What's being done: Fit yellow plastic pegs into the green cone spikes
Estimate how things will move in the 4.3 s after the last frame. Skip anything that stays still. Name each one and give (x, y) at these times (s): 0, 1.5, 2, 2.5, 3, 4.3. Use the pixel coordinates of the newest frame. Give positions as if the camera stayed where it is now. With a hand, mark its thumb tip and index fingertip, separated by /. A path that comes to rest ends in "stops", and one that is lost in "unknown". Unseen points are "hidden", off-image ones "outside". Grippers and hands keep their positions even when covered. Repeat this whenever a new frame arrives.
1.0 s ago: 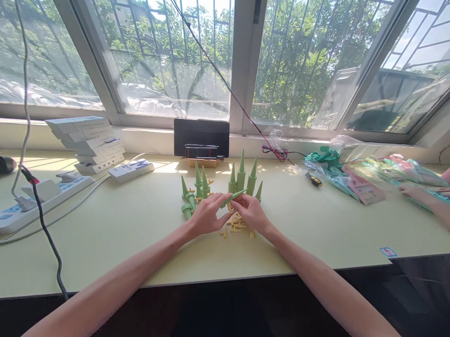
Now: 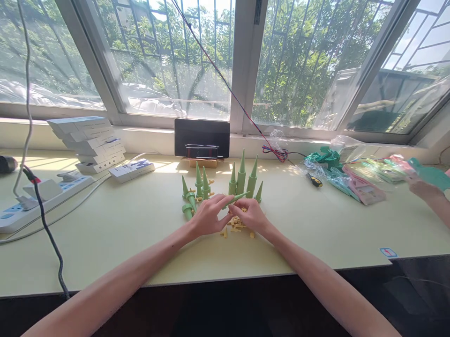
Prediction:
right hand: (230, 206)/(232, 216) (227, 209)/(229, 217) (230, 205)/(227, 208) (227, 209)/(229, 217) stops

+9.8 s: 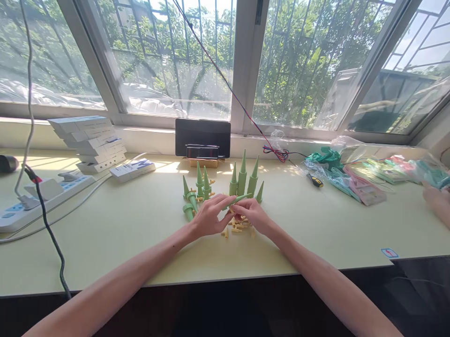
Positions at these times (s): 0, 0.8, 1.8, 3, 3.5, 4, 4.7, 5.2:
right hand: (231, 206)/(234, 219) (231, 206)/(235, 219) (232, 206)/(235, 220) (231, 206)/(238, 220) (231, 206)/(232, 218) (229, 206)/(230, 212) (236, 202)/(237, 209) (236, 202)/(239, 213)

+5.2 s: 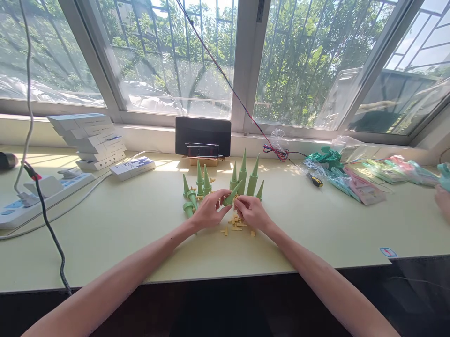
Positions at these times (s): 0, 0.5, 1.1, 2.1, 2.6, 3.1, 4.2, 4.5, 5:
green cone spike: (231, 196) (232, 196) (232, 196) (230, 197) (230, 197) (231, 197) (223, 216) stops
left hand: (230, 205)/(232, 197) (232, 206)/(233, 199) (232, 206)/(232, 199) (235, 208)/(237, 206) (235, 209)/(235, 209) (237, 208)/(230, 208) (226, 204)/(225, 195) (224, 205)/(226, 203) (226, 197)/(226, 198)
right hand: (236, 201)/(239, 212) (237, 202)/(242, 212) (237, 202)/(243, 215) (229, 209)/(232, 208) (229, 209)/(232, 209) (234, 206)/(235, 208) (238, 197)/(238, 204) (237, 198)/(237, 206) (242, 197)/(240, 202)

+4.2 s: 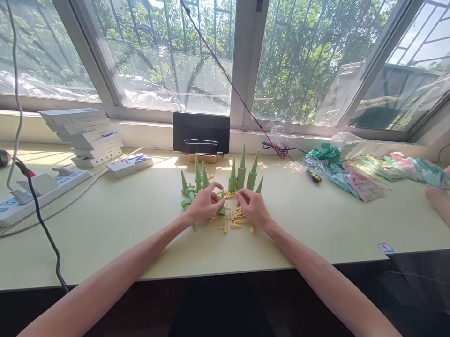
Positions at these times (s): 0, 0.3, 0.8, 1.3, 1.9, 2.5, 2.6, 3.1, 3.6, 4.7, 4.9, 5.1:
yellow plastic peg: hidden hidden hidden hidden hidden hidden hidden (233, 203) (230, 196) (231, 197) (233, 195) (235, 194)
left hand: (225, 201)/(223, 192) (223, 202)/(224, 200) (224, 194)/(225, 195) (225, 199)/(227, 200) (226, 199)/(227, 201) (225, 200)/(227, 201) (225, 200)/(227, 201) (225, 199)/(227, 201) (228, 199)/(231, 196) (229, 198)/(230, 201) (228, 197)/(226, 203) (229, 198)/(221, 208)
right hand: (236, 194)/(236, 201) (236, 195)/(236, 203) (241, 194)/(239, 199) (241, 203)/(238, 203) (234, 210)/(239, 214) (234, 209)/(240, 214) (233, 208)/(239, 214) (233, 202)/(238, 209) (233, 197)/(234, 202) (234, 197)/(231, 202) (236, 195)/(233, 201) (238, 193)/(236, 198)

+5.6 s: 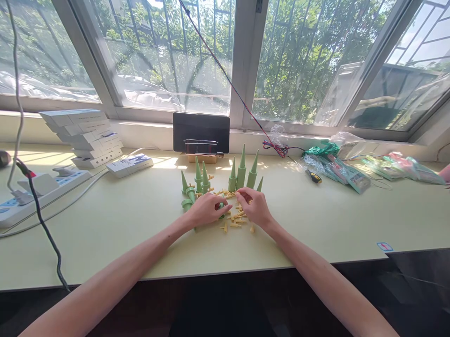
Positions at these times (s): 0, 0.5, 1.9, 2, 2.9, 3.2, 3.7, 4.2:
green cone spike: (221, 207) (221, 207) (221, 187) (221, 187) (223, 187) stops
left hand: (231, 206)/(226, 212) (230, 206)/(225, 212) (224, 191)/(228, 187) (224, 191)/(228, 186) (225, 193)/(224, 179) (225, 193)/(224, 180) stops

